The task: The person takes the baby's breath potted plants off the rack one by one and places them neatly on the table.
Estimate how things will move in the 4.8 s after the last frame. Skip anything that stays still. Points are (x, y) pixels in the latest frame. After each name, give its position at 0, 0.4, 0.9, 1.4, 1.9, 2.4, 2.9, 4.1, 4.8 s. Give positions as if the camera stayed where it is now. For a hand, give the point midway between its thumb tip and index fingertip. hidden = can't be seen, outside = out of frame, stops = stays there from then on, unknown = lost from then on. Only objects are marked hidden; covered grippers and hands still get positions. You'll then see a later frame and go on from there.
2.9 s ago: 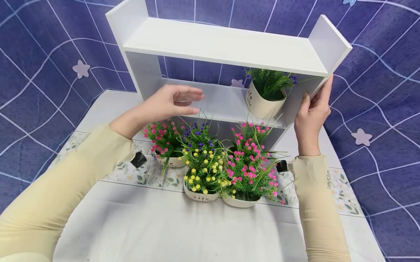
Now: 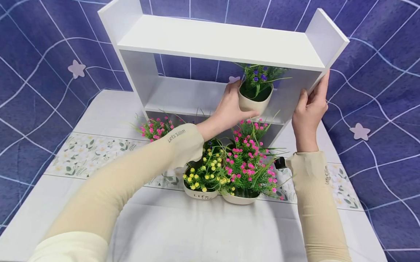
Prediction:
cream pot of purple baby's breath: (256, 90) (257, 90) (253, 90) (251, 91) (243, 92) (236, 94) (223, 99) (147, 119) (117, 152)
left hand: (245, 95) (249, 94) (243, 93) (239, 93) (230, 94) (223, 97) (204, 104) (130, 137) (98, 181)

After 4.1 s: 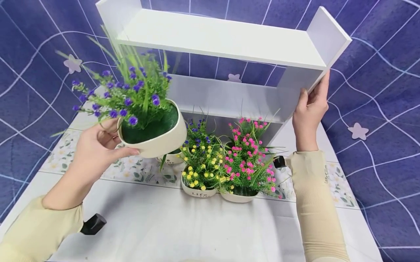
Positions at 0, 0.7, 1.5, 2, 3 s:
cream pot of purple baby's breath: (146, 116) (114, 150) (132, 176) (147, 182) (157, 178)
left hand: (128, 135) (94, 179) (104, 199) (129, 197) (129, 191)

